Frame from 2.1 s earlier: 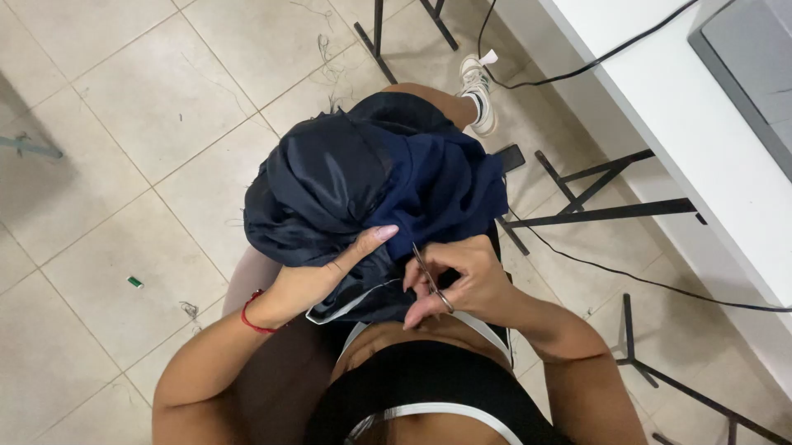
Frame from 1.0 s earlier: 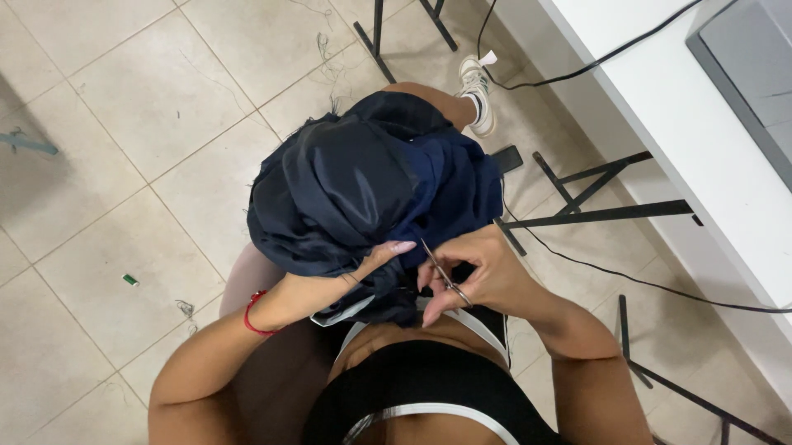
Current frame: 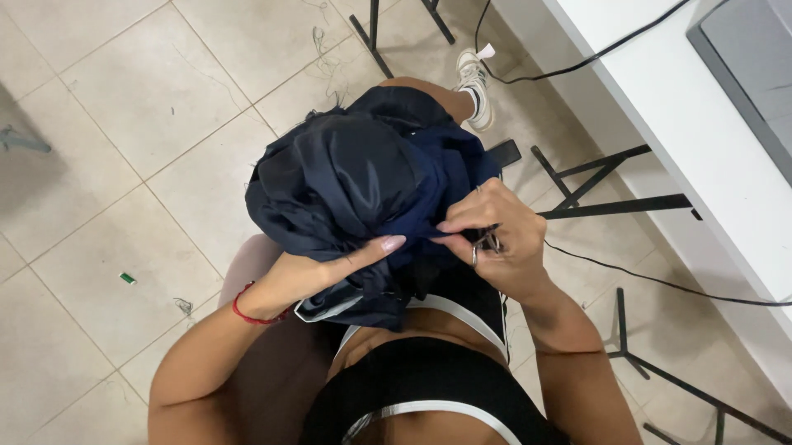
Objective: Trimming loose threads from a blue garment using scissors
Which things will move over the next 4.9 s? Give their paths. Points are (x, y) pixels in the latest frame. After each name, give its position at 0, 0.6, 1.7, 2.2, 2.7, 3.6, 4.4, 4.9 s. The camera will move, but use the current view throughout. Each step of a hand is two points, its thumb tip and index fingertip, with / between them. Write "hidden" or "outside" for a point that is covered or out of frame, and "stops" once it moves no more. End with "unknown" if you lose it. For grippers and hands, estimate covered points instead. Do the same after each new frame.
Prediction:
navy blue garment with dark lining: (371, 198) (376, 198) (375, 199) (375, 198) (375, 198) (382, 182) (379, 192) (379, 195)
small metal scissors: (488, 242) (470, 323) (442, 263) (442, 272) (499, 255) (452, 251) (423, 273) (428, 264)
left hand: (410, 242)/(394, 201) (375, 249)/(398, 224) (414, 281)/(398, 215) (407, 269)/(390, 209) (405, 255)/(391, 205) (383, 202)/(366, 171) (385, 251)/(393, 223) (388, 261)/(396, 229)
right hand: (428, 231)/(438, 230) (417, 355)/(428, 310) (412, 273)/(438, 266) (405, 301)/(428, 280) (440, 257)/(464, 222) (423, 219)/(424, 223) (382, 307)/(398, 271) (387, 290)/(408, 263)

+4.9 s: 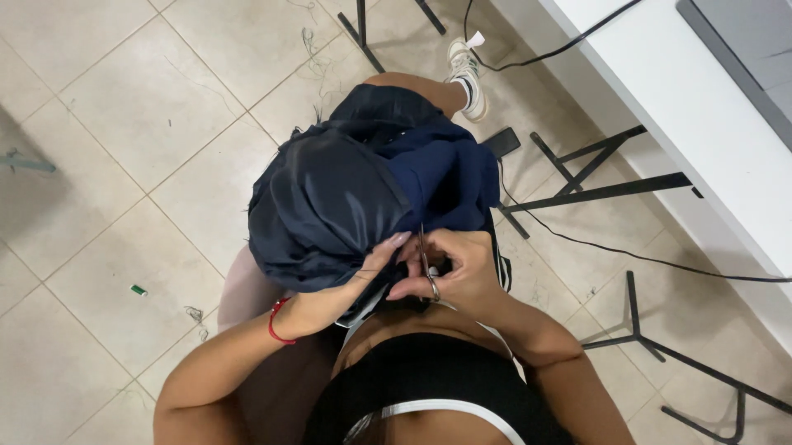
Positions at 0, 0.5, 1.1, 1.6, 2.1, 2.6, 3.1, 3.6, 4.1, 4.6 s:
navy blue garment with dark lining: (374, 195) (379, 195) (379, 196) (380, 195) (378, 195) (380, 190) (375, 179) (406, 206) (406, 191) (391, 177)
small metal scissors: (426, 262) (428, 258) (435, 268) (432, 268) (464, 283) (491, 218) (469, 206) (719, 178) (498, 119) (522, 158)
left hand: (387, 261)/(393, 228) (395, 260)/(398, 225) (396, 258)/(396, 221) (394, 256)/(390, 217) (394, 247)/(386, 208) (382, 225)/(371, 189) (346, 188)/(344, 148) (273, 154)/(335, 156) (464, 178)/(438, 165) (390, 162)/(400, 167)
right hand: (386, 291)/(405, 262) (395, 259)/(431, 249) (391, 300)/(411, 267) (392, 293)/(417, 267) (411, 291)/(435, 269) (453, 182)/(456, 185) (427, 195)/(418, 188) (610, 222)/(611, 208) (442, 153)/(446, 119) (498, 147)/(496, 147)

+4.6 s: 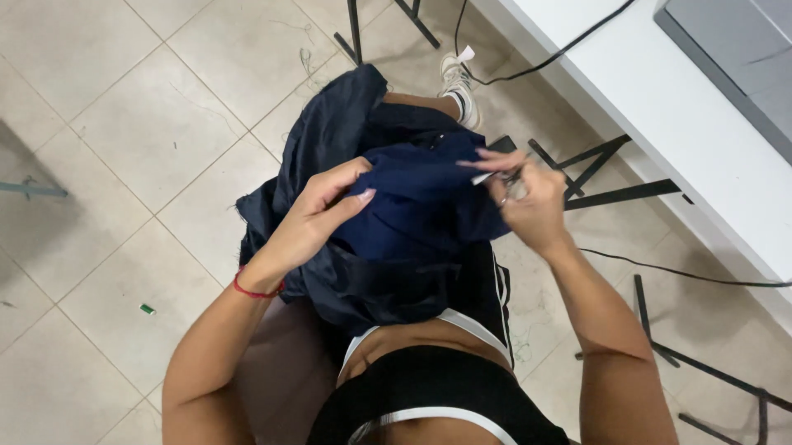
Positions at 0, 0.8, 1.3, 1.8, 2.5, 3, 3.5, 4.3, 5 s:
navy blue garment with dark lining: (377, 204) (465, 164) (395, 192) (397, 179) (384, 166) (386, 175) (386, 177) (384, 186) (378, 186)
small metal scissors: (505, 180) outside (453, 222) (473, 238) (480, 238) (500, 265) (457, 257) (418, 305) (416, 306)
left hand: (374, 191)/(384, 195) (535, 197)/(537, 210) (417, 181)/(438, 203) (409, 235)/(412, 232) (361, 177)/(375, 187) (384, 230)/(388, 227) (393, 233)/(401, 228) (379, 257)/(383, 268) (373, 265)/(376, 272)
right hand: (481, 170)/(480, 170) outside (415, 210)/(427, 183) (443, 219)/(450, 218) (449, 220)/(458, 221) (447, 252)/(473, 230) (418, 240)/(425, 241) (403, 354)/(392, 328) (391, 345)/(392, 328)

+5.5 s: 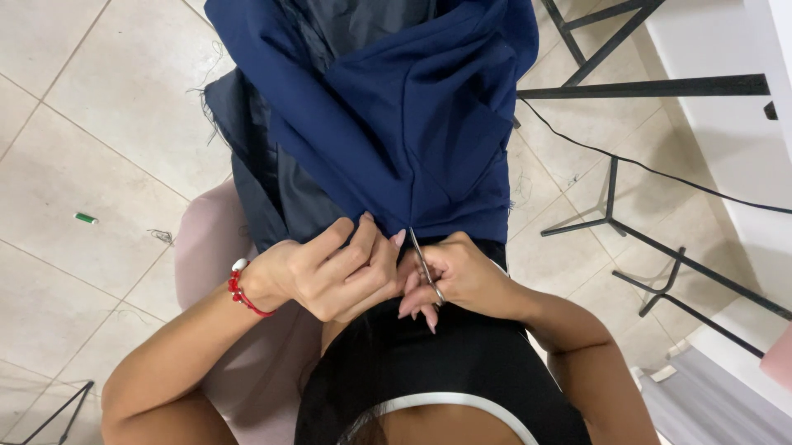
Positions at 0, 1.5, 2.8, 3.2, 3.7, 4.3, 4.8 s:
navy blue garment with dark lining: (377, 124) (381, 127) (385, 139) (386, 137) (386, 141) (378, 141) (374, 134)
small metal scissors: (424, 266) (456, 254) (467, 196) (479, 192) (448, 282) (476, 191) (501, 110)
left hand: (382, 268)/(385, 253) (381, 261)/(392, 249) (362, 174)/(387, 189) (363, 162)/(384, 188) (357, 230)/(345, 235) (390, 254)/(376, 204) (354, 201)/(362, 142)
right hand: (399, 314)/(404, 300) (410, 235)/(418, 219) (419, 240)/(417, 196) (433, 209)/(425, 205) (415, 246)/(419, 245) (367, 307)/(382, 299) (462, 103)/(461, 79)

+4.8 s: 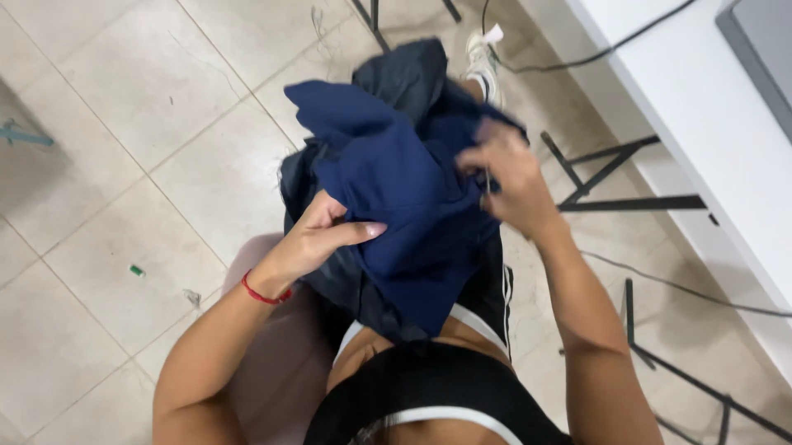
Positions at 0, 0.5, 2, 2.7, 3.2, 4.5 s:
navy blue garment with dark lining: (396, 185) (385, 208) (395, 211) (394, 196) (398, 211) (393, 207)
small metal scissors: (485, 182) (447, 199) (392, 199) (366, 346) (316, 381) (317, 369)
left hand: (376, 226)/(387, 187) (389, 249)/(397, 220) (391, 268)/(393, 243) (375, 237)/(368, 244) (378, 250)/(376, 249) (370, 231)/(363, 230)
right hand: (459, 176)/(458, 159) (418, 255)/(395, 174) (359, 214)/(356, 183) (357, 373)/(325, 362) (307, 411)/(297, 420) (317, 363)/(344, 359)

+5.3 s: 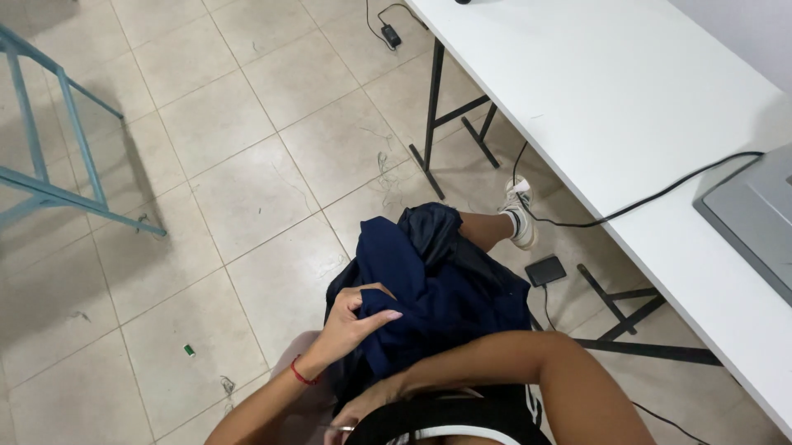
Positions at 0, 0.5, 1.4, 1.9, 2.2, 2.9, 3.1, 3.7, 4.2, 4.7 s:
navy blue garment with dark lining: (423, 290) (426, 285) (414, 296) (404, 297) (400, 298) (410, 291) (413, 292) stops
small metal scissors: hidden hidden (394, 411) (462, 364) (427, 342) (424, 343) (424, 345) (434, 354) (434, 354) (439, 361)
left hand: (401, 314)/(397, 318) (403, 306)/(394, 315) (398, 307)/(390, 318) (393, 327)/(388, 327) (391, 330)/(386, 331) (394, 332)/(388, 333) (396, 340)/(396, 339) (397, 345)/(401, 348) (400, 351)/(405, 351) (408, 357)/(413, 339)

